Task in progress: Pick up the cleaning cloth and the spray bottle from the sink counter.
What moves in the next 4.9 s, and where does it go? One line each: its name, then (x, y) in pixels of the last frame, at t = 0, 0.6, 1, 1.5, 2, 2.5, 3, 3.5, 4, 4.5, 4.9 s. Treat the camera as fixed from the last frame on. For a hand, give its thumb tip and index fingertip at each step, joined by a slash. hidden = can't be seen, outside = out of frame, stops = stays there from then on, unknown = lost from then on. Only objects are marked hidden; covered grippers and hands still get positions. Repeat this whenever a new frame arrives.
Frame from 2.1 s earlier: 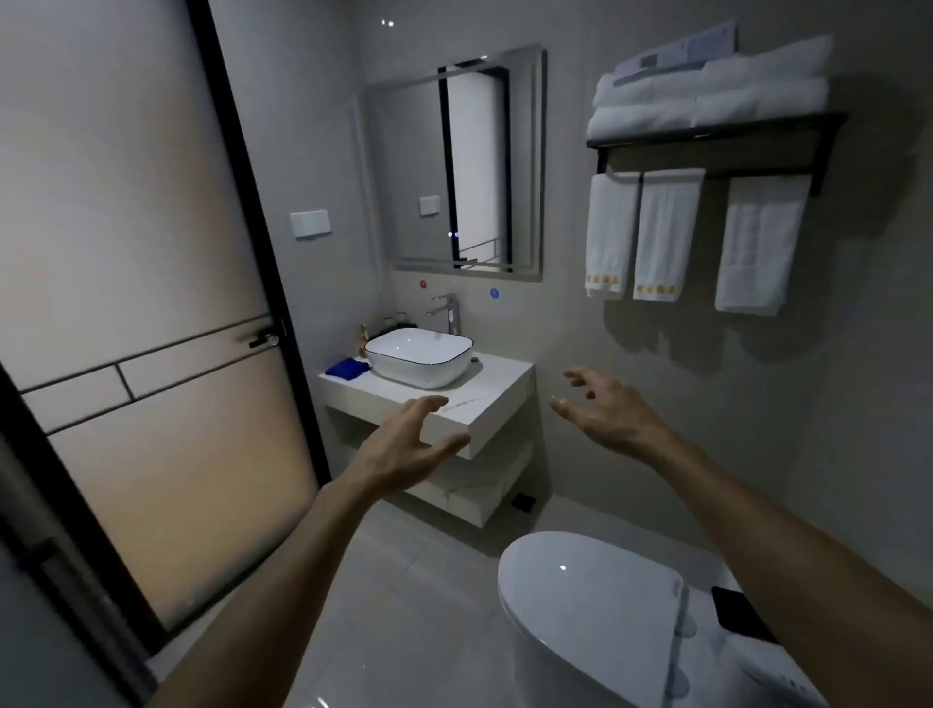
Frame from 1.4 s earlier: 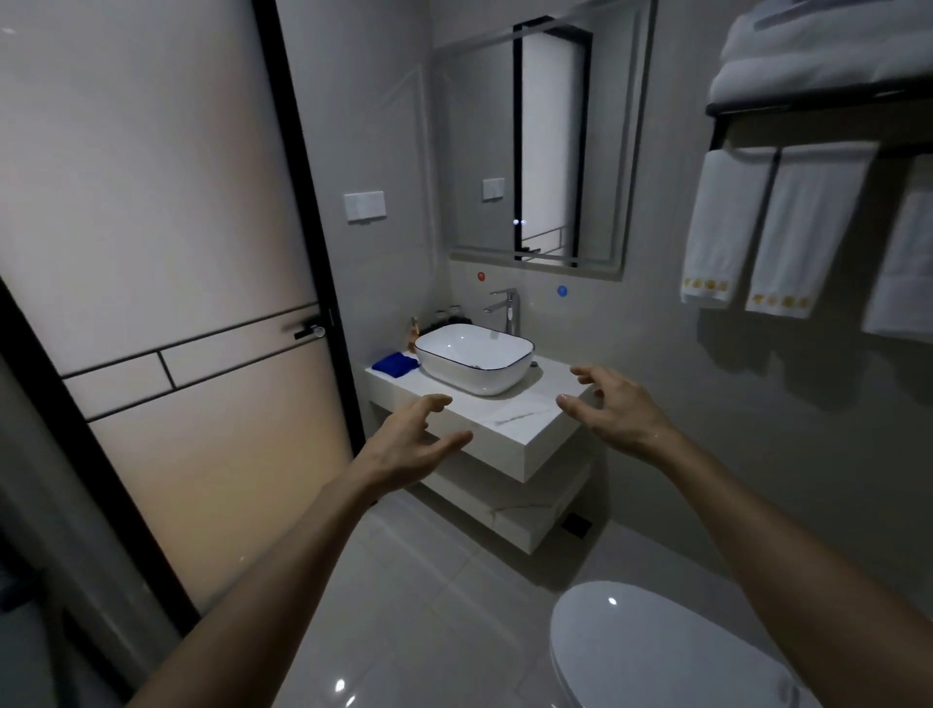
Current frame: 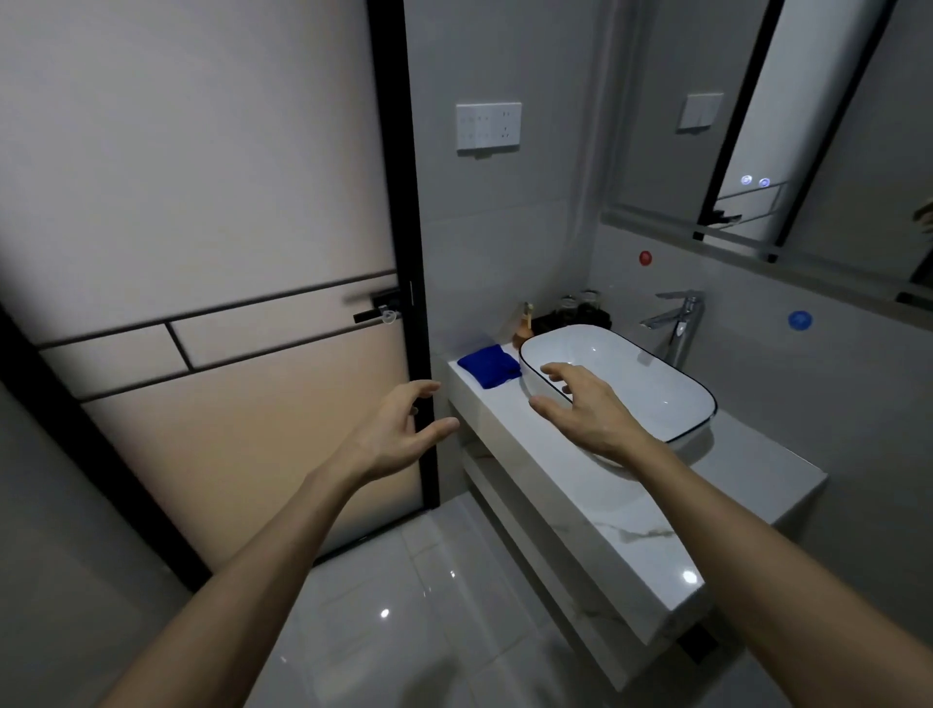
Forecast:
blue cleaning cloth: (490, 366) (490, 366) (490, 366) (490, 366) (490, 366) (491, 359) (484, 338) (473, 299) (477, 284) (497, 283) (529, 287)
left hand: (454, 418)/(436, 377) (451, 318)/(444, 298) (470, 290)/(463, 276) (469, 301)/(463, 296) (465, 327)/(461, 330) (458, 337)/(458, 337) (462, 328)/(463, 331) (467, 288)/(475, 297) (471, 263)/(482, 273) (496, 260)/(500, 264) (504, 267)/(508, 277)
right hand: (534, 395)/(544, 362) (504, 311)/(513, 296) (512, 285)/(517, 277) (503, 297)/(506, 293) (486, 339)/(490, 336) (483, 376)/(486, 365) (491, 327)/(488, 332) (470, 287)/(473, 284) (478, 259)/(477, 261) (498, 259)/(496, 267) (535, 263)/(532, 269)

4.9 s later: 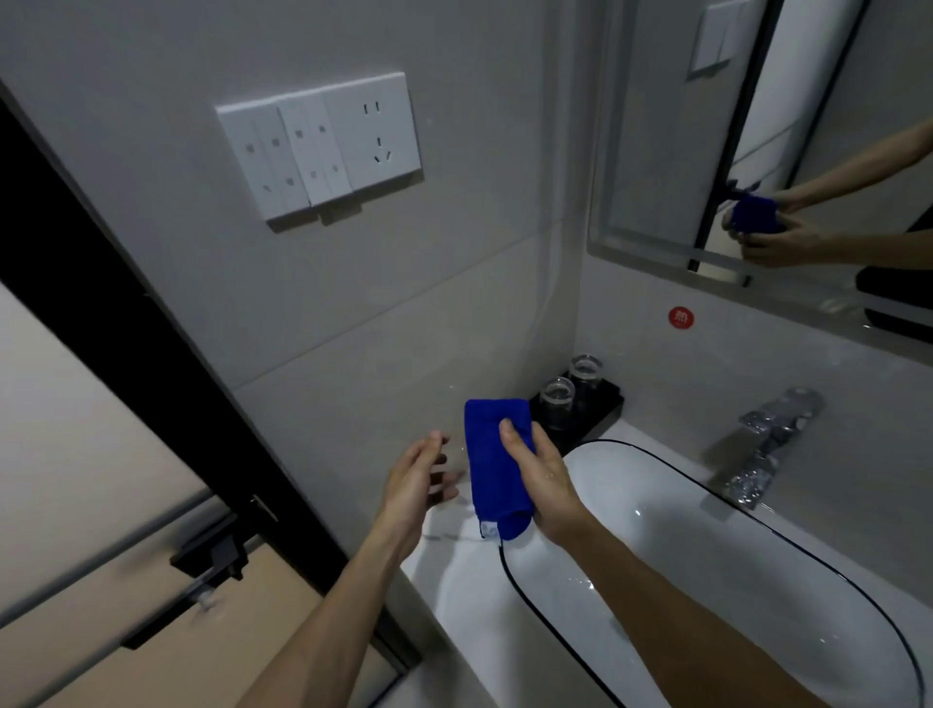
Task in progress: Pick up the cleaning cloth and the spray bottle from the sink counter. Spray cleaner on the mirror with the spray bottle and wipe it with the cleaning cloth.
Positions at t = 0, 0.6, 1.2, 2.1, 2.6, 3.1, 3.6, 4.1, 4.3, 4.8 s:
blue cleaning cloth: (499, 467) (579, 438) (581, 432) (755, 376) outside hidden hidden hidden hidden hidden
orange translucent spray bottle: (493, 446) (493, 446) (500, 445) (600, 359) (926, 179) outside hidden hidden hidden hidden
left hand: (439, 432)/(452, 439) (484, 444)/(488, 436) (498, 431)/(506, 425) (629, 291)/(623, 312) outside unknown
right hand: (501, 425)/(496, 422) (587, 400)/(582, 399) (589, 394)/(588, 406) (787, 323)/(767, 334) outside unknown

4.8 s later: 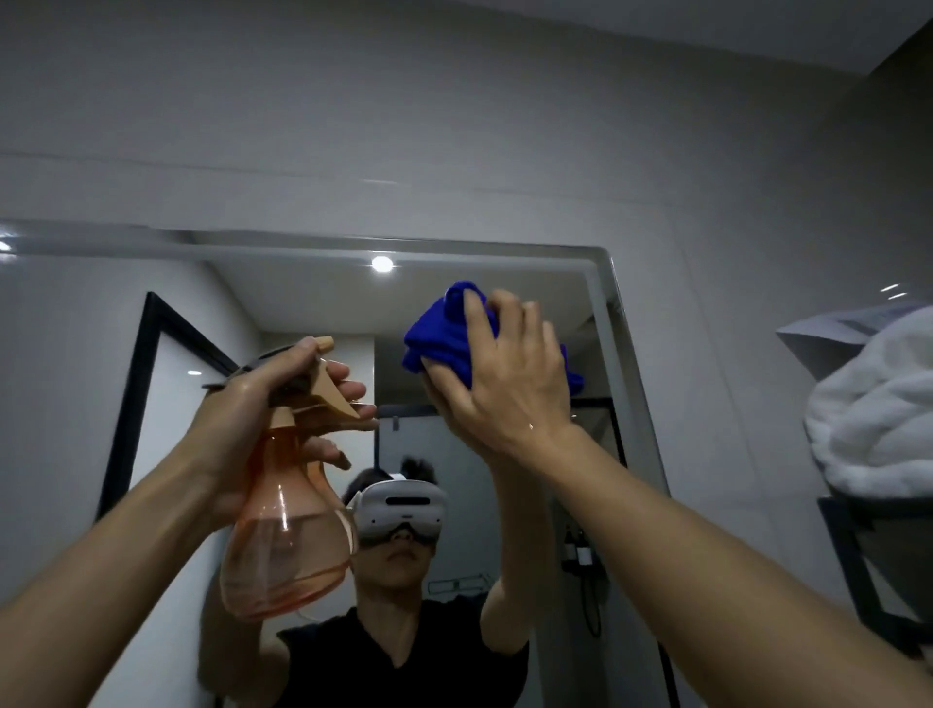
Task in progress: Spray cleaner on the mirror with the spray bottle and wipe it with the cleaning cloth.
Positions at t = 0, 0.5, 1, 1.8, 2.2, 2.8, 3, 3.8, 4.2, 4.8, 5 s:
blue cleaning cloth: (481, 340) (576, 276) (594, 380) (597, 371) (528, 282) (510, 392) (509, 391) (315, 286) (390, 358) (305, 427) (393, 354)
orange translucent spray bottle: (287, 499) (331, 481) (326, 486) (334, 490) (335, 489) (169, 528) (58, 556) (75, 534) (76, 534) (76, 541) (79, 542)
left hand: (318, 345)/(356, 372) (349, 339)/(381, 371) (352, 342)/(383, 375) (359, 350)/(384, 380) (359, 353)/(386, 377) (224, 360)/(252, 394) (144, 370)/(174, 411) (114, 371)/(162, 409) (104, 375)/(161, 410) stops
right hand: (436, 355)/(474, 303) (540, 251)/(579, 213) (566, 383)/(582, 323) (574, 369)/(597, 315) (491, 265)/(517, 221) (484, 399)/(503, 336) (485, 398)/(505, 335) (266, 286)/(291, 225) (361, 370)/(373, 304) (272, 452)/(266, 371) (365, 370)/(365, 300)

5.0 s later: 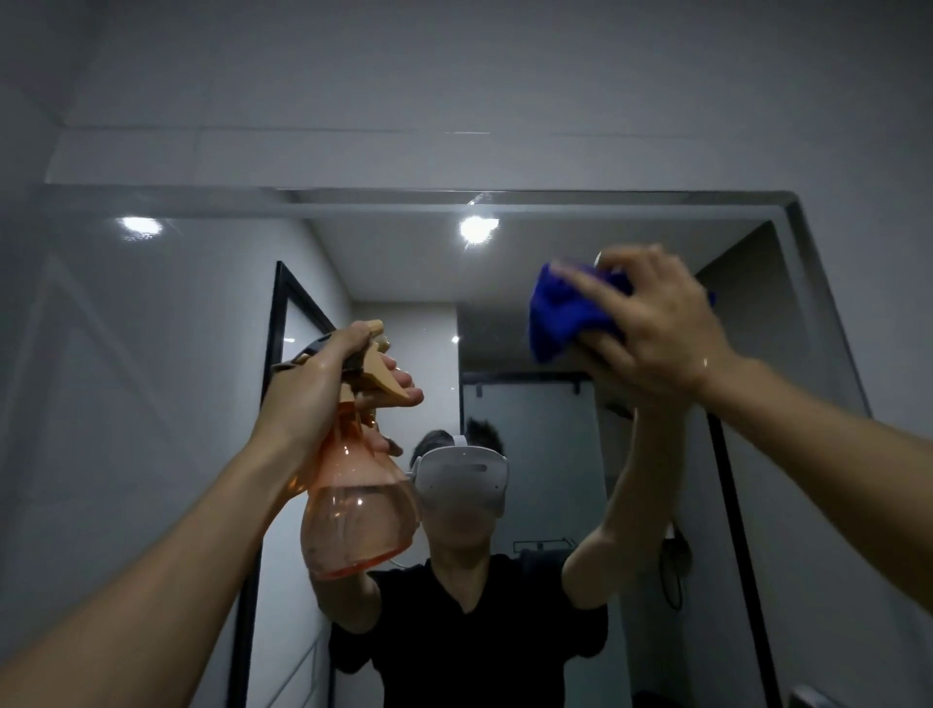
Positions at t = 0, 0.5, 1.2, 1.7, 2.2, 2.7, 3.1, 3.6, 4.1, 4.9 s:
blue cleaning cloth: (598, 307) (501, 328) (518, 251) (552, 351) (552, 352) (477, 271) (298, 344) (438, 224) (377, 346) (342, 350)
orange translucent spray bottle: (354, 466) (350, 462) (354, 461) (313, 473) (43, 511) (111, 516) (113, 508) stops
left hand: (367, 326)/(396, 363) (372, 326)/(400, 363) (372, 326)/(396, 359) (331, 321)/(360, 366) (122, 323)/(148, 382) (140, 351)/(193, 388) (146, 346)/(197, 377) (150, 345)/(200, 380) (148, 341)/(199, 377) (139, 345)/(194, 387)
right hand: (570, 323)/(566, 254) (468, 352)/(475, 278) (484, 247)/(503, 187) (525, 359)/(544, 288) (528, 361)/(554, 291) (440, 257)/(482, 208) (262, 372)/(272, 294) (402, 212)/(430, 158) (357, 370)/(354, 298) (319, 372)/(317, 298)

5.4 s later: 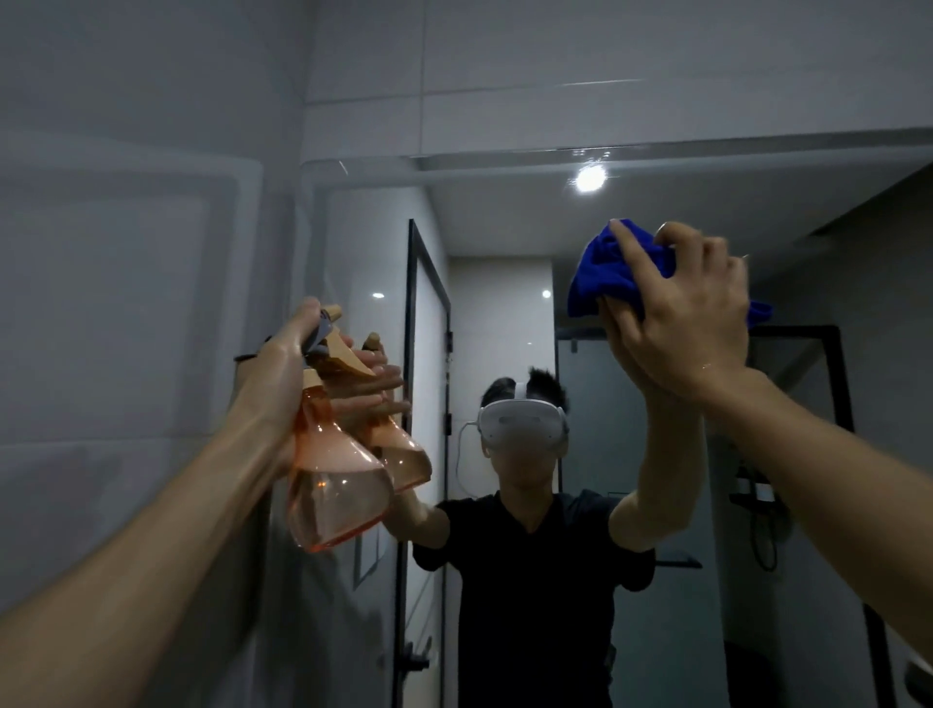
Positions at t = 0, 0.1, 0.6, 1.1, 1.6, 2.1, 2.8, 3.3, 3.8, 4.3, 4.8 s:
blue cleaning cloth: (646, 274) (644, 274) (581, 204) (454, 335) (422, 242) (505, 201) (341, 291) (595, 291) outside outside outside
orange translucent spray bottle: (331, 447) (317, 452) (296, 473) (296, 478) (299, 480) (302, 483) (313, 483) (357, 500) (754, 564) outside outside
left hand: (321, 298)/(359, 336) (306, 301)/(339, 347) (297, 332)/(342, 375) (293, 338)/(339, 376) (292, 343)/(340, 378) (288, 344)/(340, 376) (293, 344)/(334, 368) (353, 342)/(398, 378) (755, 409)/(790, 432) outside outside
right hand: (610, 287)/(633, 217) (611, 288)/(632, 219) (543, 197)/(579, 139) (431, 355)/(417, 290) (389, 259)/(391, 194) (468, 200)/(486, 137) (315, 321)/(295, 264) (570, 308)/(580, 240) (919, 324)/outside outside outside

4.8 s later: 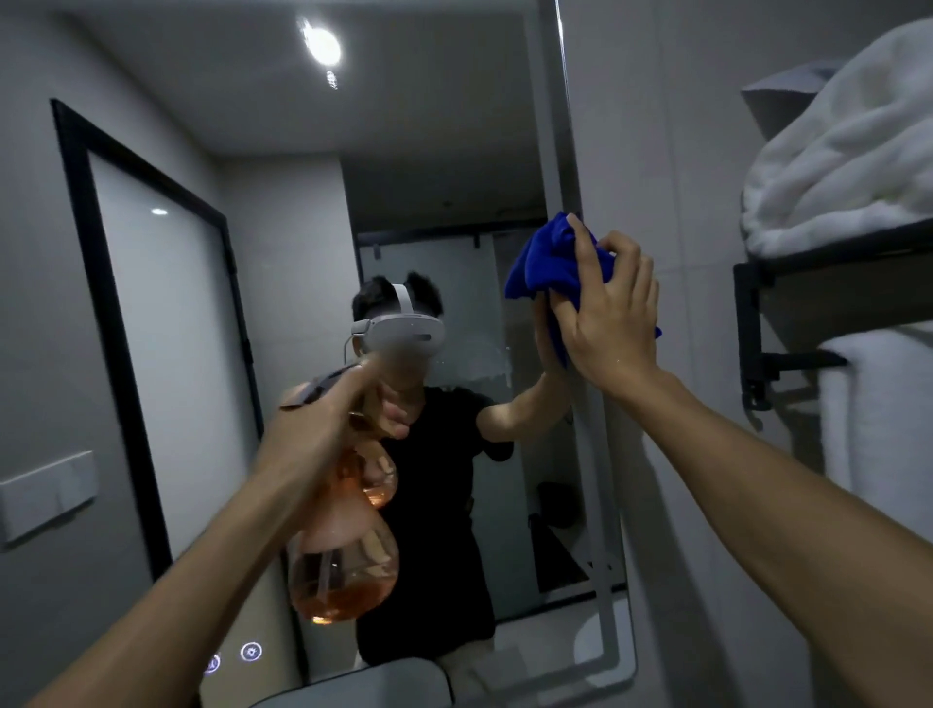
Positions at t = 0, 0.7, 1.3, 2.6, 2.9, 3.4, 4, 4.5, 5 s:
blue cleaning cloth: (569, 272) (524, 391) (477, 441) (487, 391) (485, 388) (270, 295) (342, 245) (334, 408) (237, 462)
orange translucent spray bottle: (338, 514) (279, 479) (282, 479) (68, 618) (2, 598) (1, 556) outside (2, 551) (15, 548)
left hand: (387, 355)/(397, 390) (293, 350)/(326, 365) (294, 347)/(326, 364) (94, 436)/(166, 454) (41, 414)/(93, 442) (20, 387)/(87, 416) (22, 381)/(97, 407) (23, 382)/(93, 411) (24, 390)/(105, 409)
right hand: (557, 284)/(583, 218) (502, 411)/(512, 346) (458, 458)/(451, 400) (484, 419)/(494, 344) (484, 416)/(494, 341) (236, 315)/(265, 233) (313, 253)/(349, 180) (333, 422)/(302, 354) (226, 473)/(191, 410)

